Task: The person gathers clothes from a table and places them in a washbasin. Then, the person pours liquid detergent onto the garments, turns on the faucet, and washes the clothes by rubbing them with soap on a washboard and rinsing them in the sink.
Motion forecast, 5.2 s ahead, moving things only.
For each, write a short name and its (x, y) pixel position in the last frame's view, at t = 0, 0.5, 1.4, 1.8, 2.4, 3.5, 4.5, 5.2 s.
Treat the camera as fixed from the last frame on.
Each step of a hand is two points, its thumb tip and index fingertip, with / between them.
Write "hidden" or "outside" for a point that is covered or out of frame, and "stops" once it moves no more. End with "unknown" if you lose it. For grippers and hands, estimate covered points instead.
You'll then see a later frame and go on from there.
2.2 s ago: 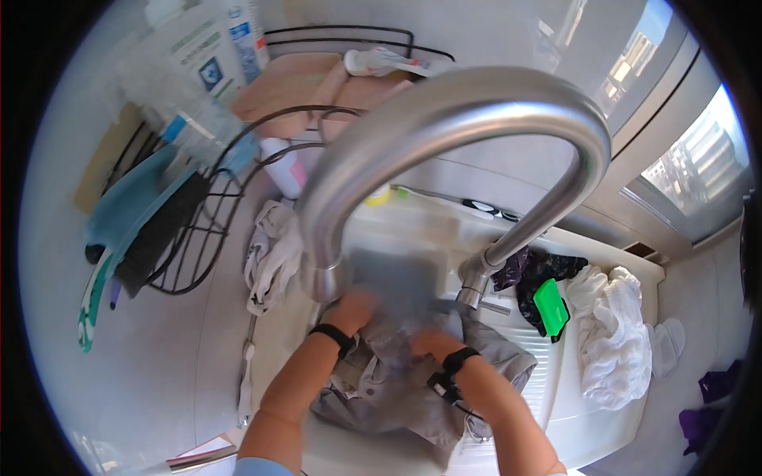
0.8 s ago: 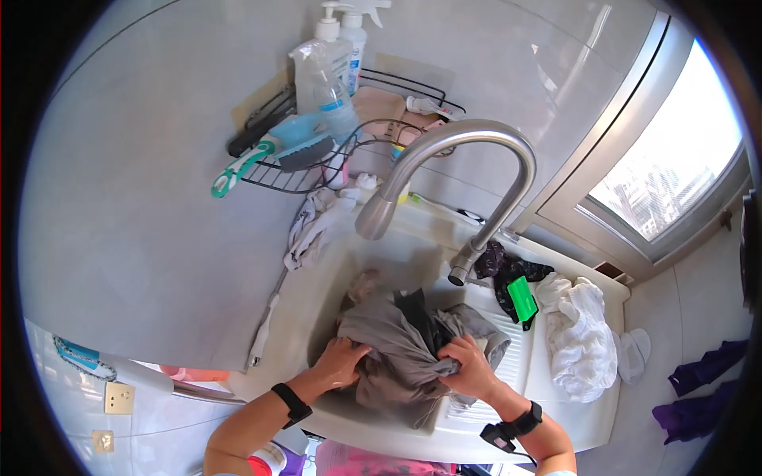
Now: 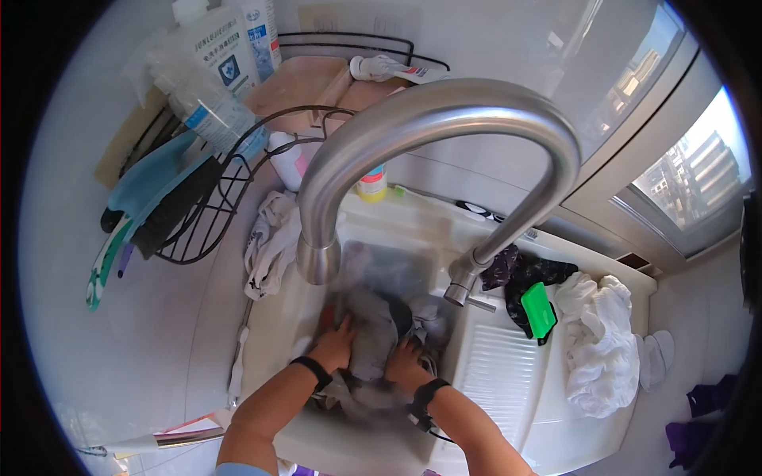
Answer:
gray garment: (373, 351) (373, 340) outside outside (368, 383) (367, 409) stops
black garment: (399, 314) (386, 306) (354, 285) (333, 332) (369, 333) (359, 335) (350, 370) (367, 353)
cream garment with colorful print: (358, 278) (358, 278) (358, 278) (358, 278) (358, 278) (358, 278) (358, 278) (378, 289)
green soap bar: (538, 309) (538, 309) (538, 309) (538, 309) (538, 309) (535, 298) (556, 287) (556, 287)
left hand: (346, 362)/(359, 324) (367, 312)/(357, 297) (402, 420)/(396, 392) (346, 444)/(329, 405) (370, 347)/(364, 309) (391, 325)/(389, 310) (344, 410)/(351, 369) (357, 330)/(365, 324)
right hand: (391, 361)/(399, 348) (401, 346)/(405, 339) (392, 382)/(390, 358) (395, 437)/(399, 403) (388, 370)/(381, 348) (534, 318)/(553, 280) (377, 400)/(368, 371) (383, 311)/(386, 297)

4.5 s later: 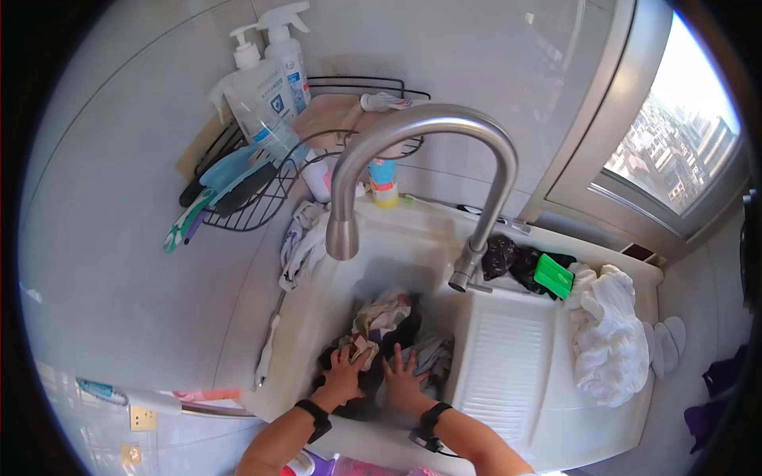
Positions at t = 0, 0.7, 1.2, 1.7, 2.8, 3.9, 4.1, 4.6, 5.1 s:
black garment: (371, 375) (387, 357) (400, 289) stops
cream garment with colorful print: (379, 324) (392, 281) (334, 360) (364, 366) (394, 320) (361, 395) (376, 367) (389, 318) (394, 317)
left hand: (361, 391)/(369, 351) (375, 321)/(382, 316) (343, 395)/(332, 391) (358, 394)/(359, 367) (386, 312)/(381, 302) (335, 370)/(327, 352) (349, 365)/(345, 346) (383, 339)/(383, 310) (380, 327)/(376, 313)
right hand: (392, 386)/(385, 358) (400, 307)/(403, 296) (368, 359)/(373, 342) (403, 414)/(413, 380) (400, 340)/(407, 326) (395, 389)/(407, 364) (407, 384)/(413, 362) (392, 350)/(407, 326) (404, 343)/(407, 320)

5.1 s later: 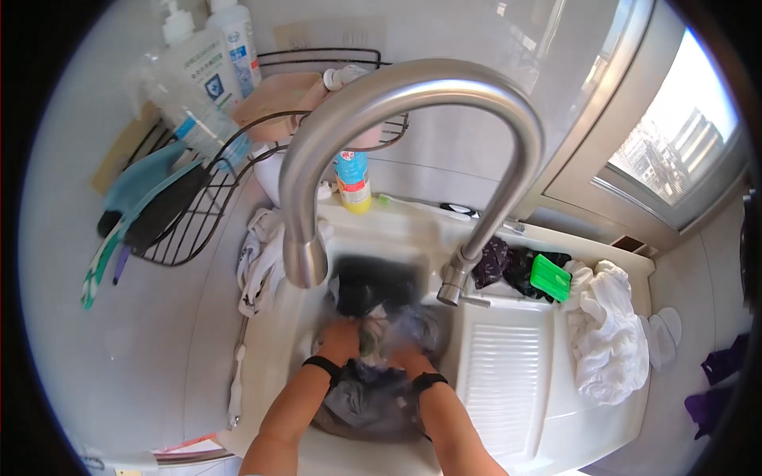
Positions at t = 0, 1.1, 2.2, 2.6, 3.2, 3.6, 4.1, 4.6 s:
cream garment with colorful print: (375, 337) (362, 442) (374, 332) (378, 329) (392, 396) (348, 364) outside (507, 449)
left hand: (359, 346)/(353, 331) (235, 475)/(270, 425) (352, 349)/(352, 330) (357, 343)/(357, 319) (346, 333)/(348, 319) (222, 257)/(251, 252) unknown
right hand: (387, 360)/(388, 334) (388, 427)/(378, 365) (378, 357)/(390, 330) (388, 332)/(401, 319) (443, 364)/(443, 357) (451, 332)/(453, 317) outside/(283, 474) (612, 358)/(607, 350)

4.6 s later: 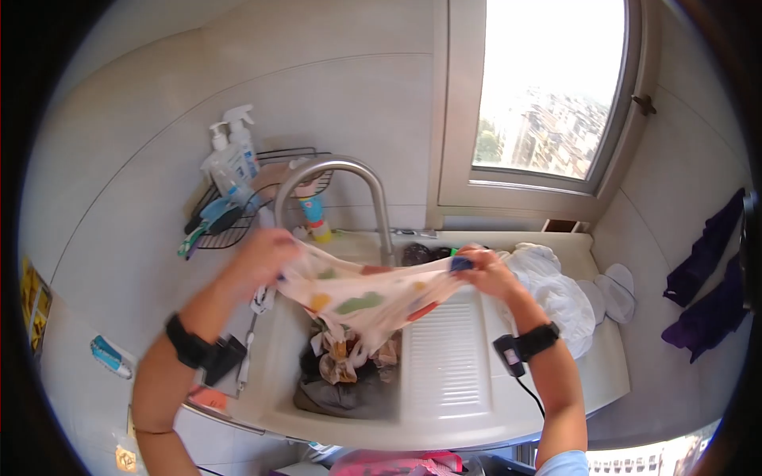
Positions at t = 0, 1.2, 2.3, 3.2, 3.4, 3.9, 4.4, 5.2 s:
cream garment with colorful print: (363, 300) (372, 339) (309, 273) (396, 349) (380, 345) (381, 343) (384, 336) (375, 338)
left hand: (297, 249)/(297, 252) (431, 369)/(429, 358) (290, 228)/(308, 204) (391, 357)/(392, 347) (444, 353)/(444, 352) (433, 345)/(434, 339) (376, 316)/(380, 318) (404, 326)/(404, 329)
right hand: (457, 269)/(453, 266) (430, 360)/(434, 361) (391, 335)/(386, 329) (463, 341)/(451, 342) (459, 351)/(448, 349) (445, 352)/(445, 348) (433, 324)/(433, 325) (463, 274)/(465, 244)

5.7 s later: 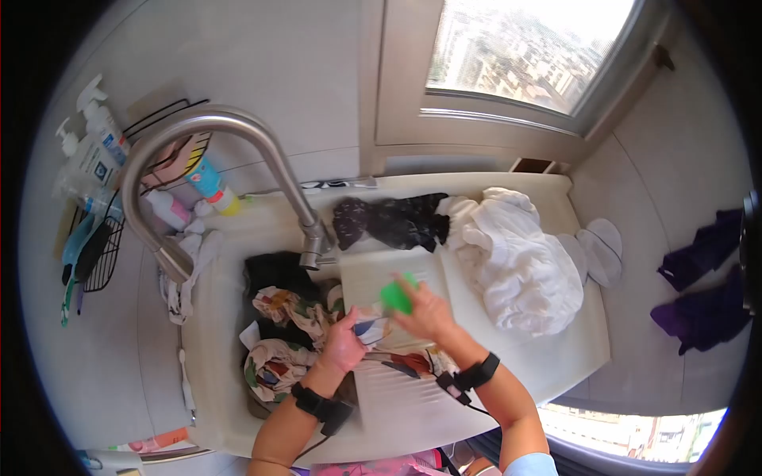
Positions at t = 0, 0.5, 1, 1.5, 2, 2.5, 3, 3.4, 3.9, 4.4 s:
cream garment with colorful print: (312, 339) (338, 347) (342, 360) (328, 357) (317, 348) (325, 339) (308, 336) (310, 335) (309, 313) (309, 306)
green soap bar: (399, 294) (470, 348) (453, 368) (442, 352) (421, 330) (406, 220) (416, 223) stops
left hand: (356, 305)/(379, 301) (449, 365)/(437, 363) (425, 349)/(424, 347) (384, 349)/(392, 350) (362, 325)/(375, 328) (397, 351)/(399, 331) (380, 348)/(378, 335) (384, 373)/(386, 360) (384, 309)/(382, 302) (385, 280)/(383, 268)
right hand: (393, 316)/(394, 275) (470, 342)/(469, 324) (462, 368)/(448, 339) (452, 348)/(435, 337) (416, 331)/(415, 307) (406, 230)/(413, 202) (391, 349)/(388, 341) (394, 371)/(391, 360) (388, 319)/(386, 308) (390, 277)/(390, 271)

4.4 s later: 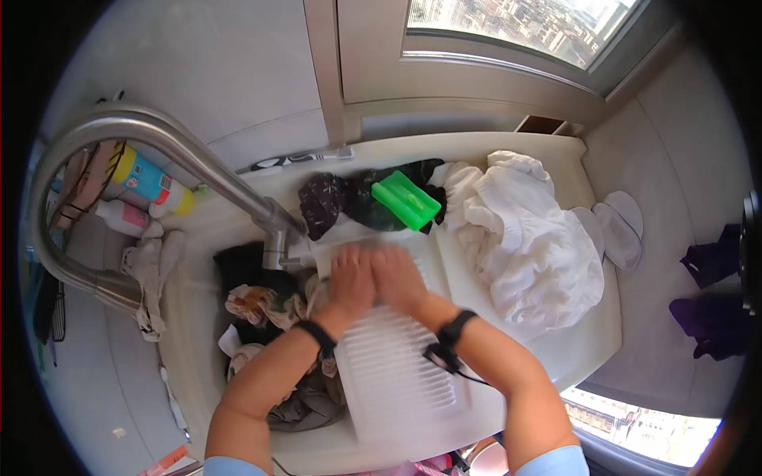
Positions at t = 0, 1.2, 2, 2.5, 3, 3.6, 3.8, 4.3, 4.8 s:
cream garment with colorful print: (280, 315) (286, 336) (306, 359) (289, 348) (285, 343) (285, 336) (307, 350) (259, 333) (273, 298)
left hand: (370, 273)/(366, 258) (377, 368)/(379, 358) (372, 336)/(374, 324) (366, 360)/(369, 358) (361, 325)/(366, 319) (376, 354)/(373, 351) (303, 332)/(325, 322) (251, 370)/(237, 348) (254, 331)/(249, 325)
right hand: (375, 272)/(374, 264) (396, 380)/(392, 373) (470, 320)/(470, 327) (372, 369)/(372, 372) (370, 331)/(379, 318) (380, 351)/(376, 356) (394, 315)/(368, 321) (283, 391)/(262, 344) (280, 338)/(269, 313)

